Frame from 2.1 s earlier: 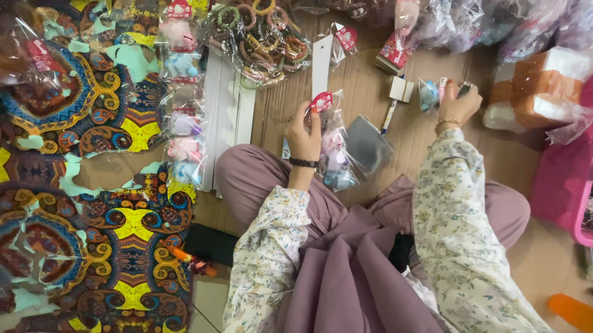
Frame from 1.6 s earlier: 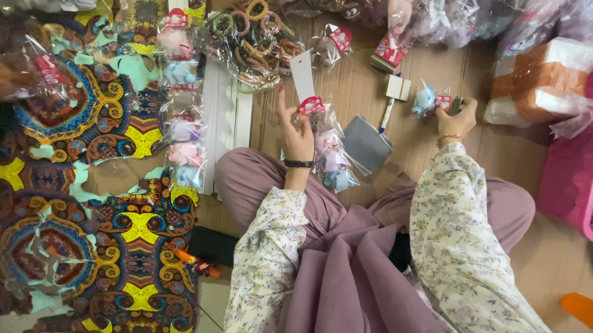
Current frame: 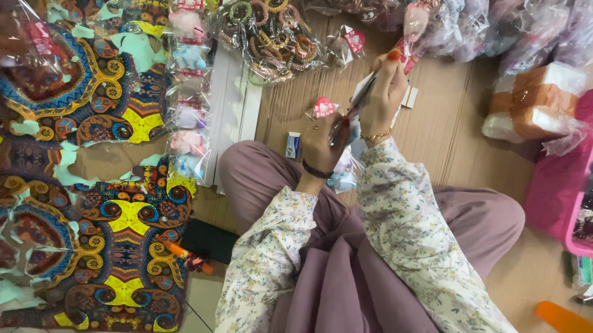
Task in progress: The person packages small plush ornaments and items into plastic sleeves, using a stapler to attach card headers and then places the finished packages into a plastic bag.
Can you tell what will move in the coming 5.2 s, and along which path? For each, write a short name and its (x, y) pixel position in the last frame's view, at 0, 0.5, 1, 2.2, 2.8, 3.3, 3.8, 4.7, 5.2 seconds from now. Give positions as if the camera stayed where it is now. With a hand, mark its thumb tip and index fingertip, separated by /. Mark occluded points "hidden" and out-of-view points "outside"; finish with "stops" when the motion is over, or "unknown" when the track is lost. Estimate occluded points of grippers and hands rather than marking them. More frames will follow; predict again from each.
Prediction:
white card strip of packaged plush ornaments: (343, 139) (344, 139) (321, 137) (328, 141) (335, 145) (342, 136) (341, 138) (59, 153) (131, 100)
blue plush in small sleeve with red header: (351, 126) (352, 122) (310, 114) hidden hidden hidden hidden (51, 148) (125, 84)
small black and silver stapler: (395, 56) (390, 60) (336, 102) (373, 54) (358, 64) (343, 74) (355, 80) (417, 161) (416, 165)
left hand: (346, 123)/(341, 114) (345, 123)/(338, 115) (291, 110)/(280, 103) (310, 109)/(303, 104) (329, 116)/(322, 107) (336, 119)/(334, 104) (333, 118)/(329, 109) outside unknown
right hand: (396, 59)/(375, 74) (382, 57)/(371, 70) (325, 111)/(329, 95) (355, 46)/(345, 44) (349, 51)/(340, 74) (351, 33)/(343, 67) (378, 48)/(357, 66) (419, 152)/(409, 159) (422, 151)/(410, 161)

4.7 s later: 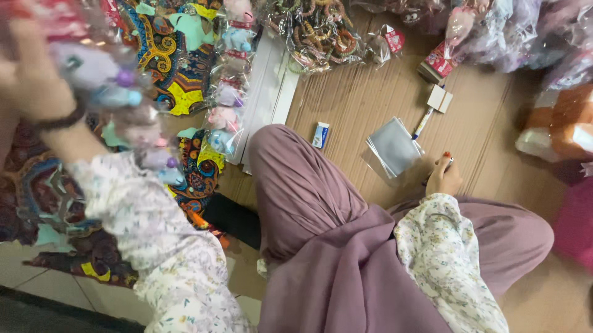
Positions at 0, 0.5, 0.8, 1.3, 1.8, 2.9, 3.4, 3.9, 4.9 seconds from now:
white card strip of packaged plush ornaments: (120, 104) (182, 72) (204, 60) (194, 83) stops
blue plush in small sleeve with red header: (116, 96) (179, 55) (202, 41) stops
small black and silver stapler: (446, 165) (444, 169) (441, 169) (453, 166) (467, 159) hidden hidden hidden (480, 169)
clear plastic bag: hidden hidden hidden hidden (511, 38) (511, 38) (511, 38) (518, 31) (407, 177)
bunch of pastel pom-pom plush ornaments: hidden hidden hidden hidden (510, 40) (510, 40) (510, 40) (515, 32) (406, 179)
right hand: (449, 155)/(437, 163) (453, 155)/(438, 165) (451, 157)/(438, 166) (447, 169)/(465, 160) (445, 171)/(459, 165) (491, 97)/(524, 85) (491, 62)/(495, 51) (549, 33)/(552, 29) (448, 174)/(445, 165)

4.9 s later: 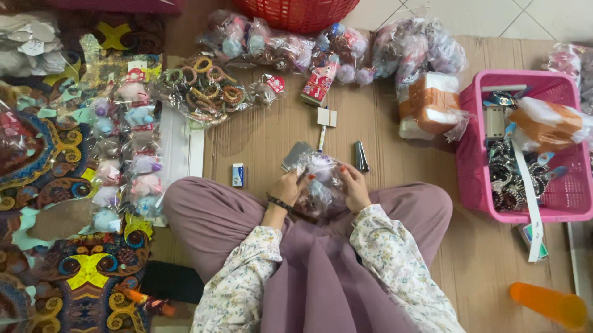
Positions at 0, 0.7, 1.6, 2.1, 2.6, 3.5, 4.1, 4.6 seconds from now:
clear plastic bag: (320, 183) (317, 180) (303, 174) (304, 165) (305, 171) (304, 172) (317, 177) (354, 139)
bunch of pastel pom-pom plush ornaments: (320, 185) (317, 182) (303, 174) (304, 167) (306, 171) (306, 173) (318, 181) (341, 146)
left hand: (312, 177)/(299, 176) (308, 176)/(298, 166) (275, 158)/(281, 170) (281, 164)/(281, 178) (270, 159)/(273, 173) (290, 164)/(283, 167) (293, 174)/(289, 155) (305, 185)/(309, 166)
right hand: (339, 167)/(336, 161) (345, 169)/(346, 158) (350, 163)/(347, 161) (322, 163)/(319, 168) (337, 162)/(336, 167) (340, 164)/(341, 158) (314, 153)/(314, 144) (380, 114)/(380, 118)

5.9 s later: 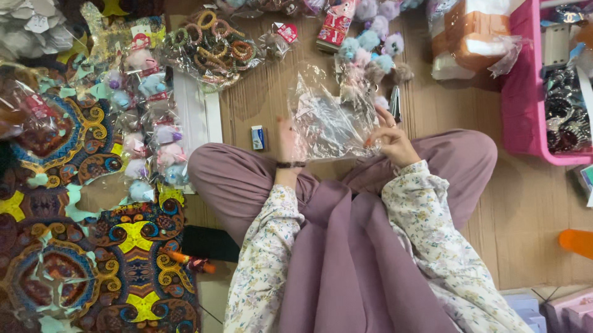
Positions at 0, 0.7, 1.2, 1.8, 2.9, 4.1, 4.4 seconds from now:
clear plastic bag: (332, 116) (333, 109) (317, 89) (338, 101) (338, 101) (343, 93) (341, 94)
left hand: (277, 121)/(294, 116) (305, 124)/(302, 106) (294, 128)/(300, 110) (314, 127)/(282, 106) (303, 133)/(291, 117) (306, 121)/(303, 121) (305, 126)/(292, 111)
right hand: (375, 147)/(370, 140) (373, 144)/(370, 126) (315, 158)/(316, 132) (368, 126)/(371, 118) (377, 126)/(375, 118) (382, 119)/(383, 116) (378, 125)/(390, 106)

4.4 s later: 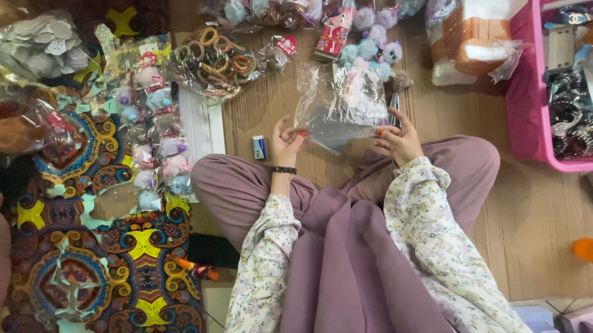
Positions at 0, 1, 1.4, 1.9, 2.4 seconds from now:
clear plastic bag: (341, 102) (340, 106) (337, 110) (340, 126) (339, 126)
left hand: (305, 135)/(292, 119) (312, 129)/(304, 121) (302, 130)/(295, 126) (304, 134)/(304, 130) (307, 130)/(301, 126)
right hand: (379, 132)/(391, 112) (375, 135)/(373, 124) (375, 133)/(372, 124) (372, 135)/(374, 122) (374, 140)/(373, 129)

